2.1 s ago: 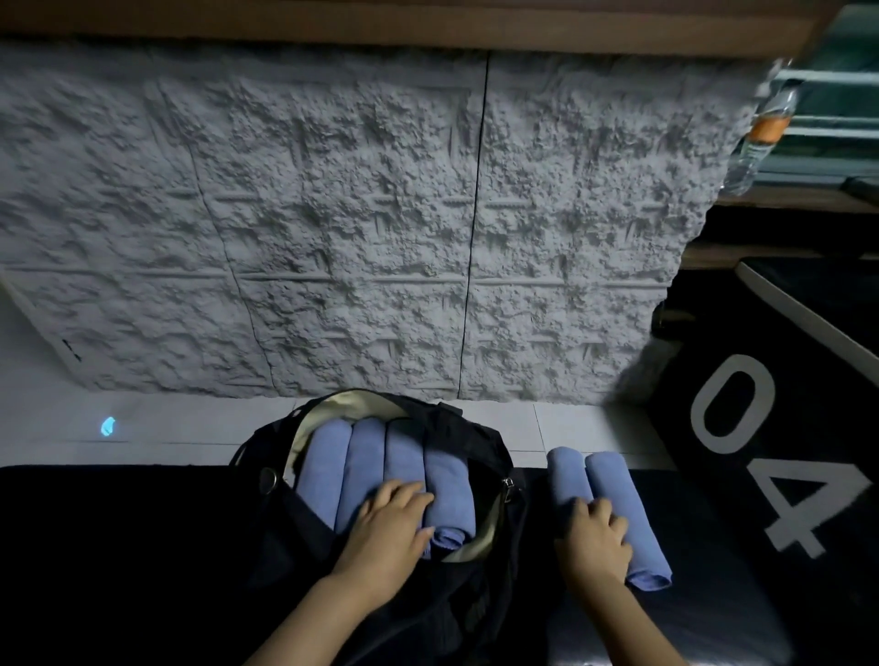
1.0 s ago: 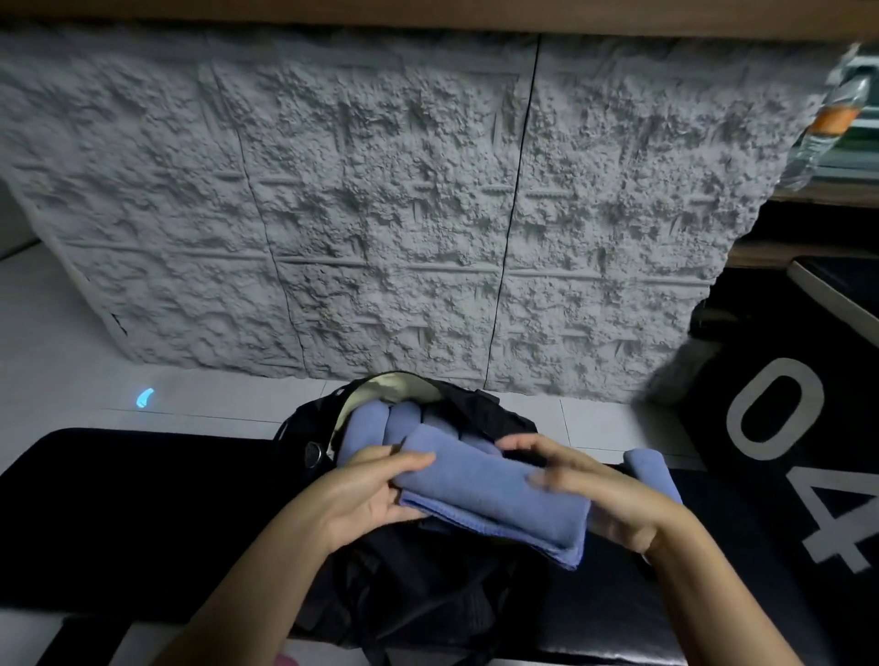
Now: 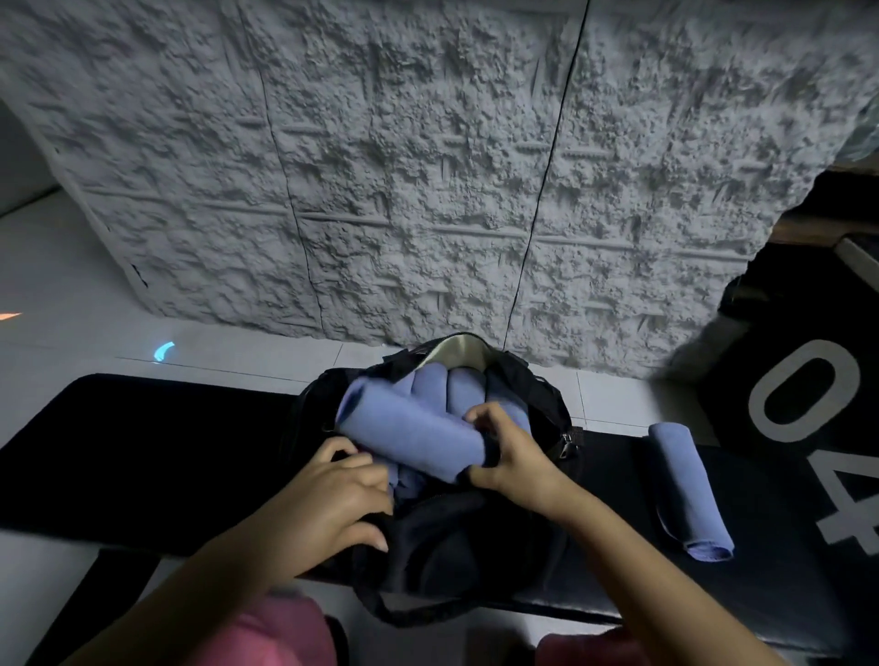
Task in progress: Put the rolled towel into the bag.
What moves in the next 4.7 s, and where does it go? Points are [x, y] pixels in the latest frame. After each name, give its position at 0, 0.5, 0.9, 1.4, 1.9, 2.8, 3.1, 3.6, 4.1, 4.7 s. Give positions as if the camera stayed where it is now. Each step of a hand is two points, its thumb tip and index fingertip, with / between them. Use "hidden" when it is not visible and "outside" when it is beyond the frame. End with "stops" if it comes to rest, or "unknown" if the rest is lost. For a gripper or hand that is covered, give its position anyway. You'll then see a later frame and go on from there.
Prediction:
rolled blue towel: [412, 430] [434, 500] hidden hidden hidden hidden hidden hidden hidden hidden
rolled blue towel: [691, 492] [691, 492] [691, 492] [691, 492] [687, 474] [514, 443] [502, 389] [415, 440] [448, 506] [455, 502]
left hand: [394, 553]/[382, 527] [391, 519]/[378, 506] [403, 510]/[378, 509] [506, 502]/[485, 442] [518, 495]/[492, 456] [445, 419]/[464, 418] [479, 429]/[462, 404] [423, 534]/[414, 508] [431, 545]/[415, 514] [426, 518]/[399, 520]
right hand: [466, 475]/[463, 431] [477, 508]/[468, 496] [475, 511]/[505, 519] [548, 477]/[551, 470] [654, 505]/[700, 485] [583, 404]/[540, 386] [460, 420]/[450, 419] [459, 490]/[457, 442] [491, 521]/[475, 501] [487, 533]/[530, 540]

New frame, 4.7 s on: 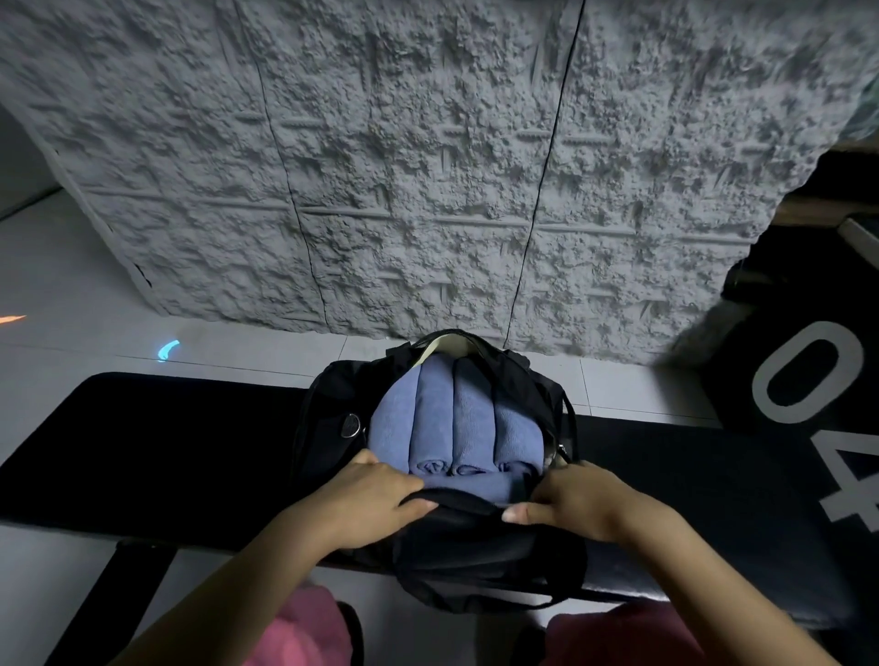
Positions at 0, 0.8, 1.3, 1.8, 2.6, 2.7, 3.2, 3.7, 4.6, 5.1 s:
black duffel bag: [439, 497] [437, 486] [429, 477] [441, 477] [448, 470] [445, 470] [443, 470] [425, 476] [450, 447] [447, 453]
left hand: [440, 503]/[413, 506] [364, 423]/[378, 364] [322, 408]/[354, 335] [334, 403]/[359, 331] [337, 399]/[356, 324] [327, 398]/[354, 325] [327, 397]/[354, 326] [376, 417]/[370, 408] [364, 389]/[368, 385] [396, 386]/[401, 377]
right hand: [500, 516]/[541, 523] [408, 437]/[413, 399] [395, 446]/[399, 408] [355, 409]/[375, 393] [332, 419]/[371, 390] [328, 432]/[364, 394] [342, 382]/[346, 379] [377, 459]/[411, 464] [561, 432]/[578, 437] [605, 414]/[582, 419]

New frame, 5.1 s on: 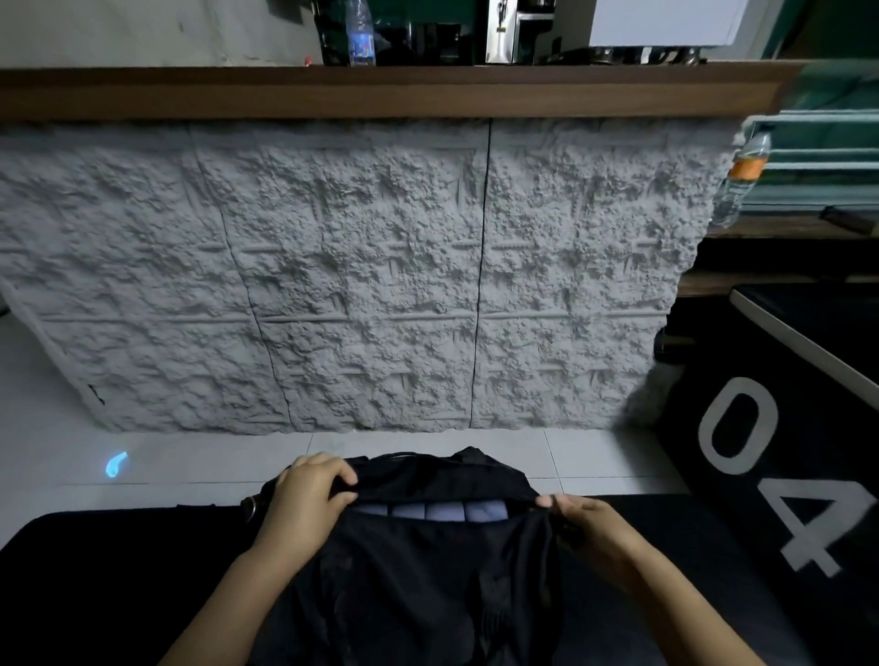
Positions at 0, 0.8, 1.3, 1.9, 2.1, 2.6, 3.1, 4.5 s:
left hand: [352, 501]/[356, 493] [556, 524]/[554, 517] [571, 537]/[551, 515] [551, 529]/[562, 527] [540, 525]/[556, 522] [579, 545]/[565, 512] [529, 516]/[542, 509] [239, 512]/[234, 495]
right hand: [552, 501]/[533, 508] [563, 511]/[559, 504] [553, 509]/[546, 497] [561, 524]/[554, 519] [550, 526]/[543, 531] [560, 522]/[549, 519] [560, 529]/[548, 523] [566, 517]/[563, 519]

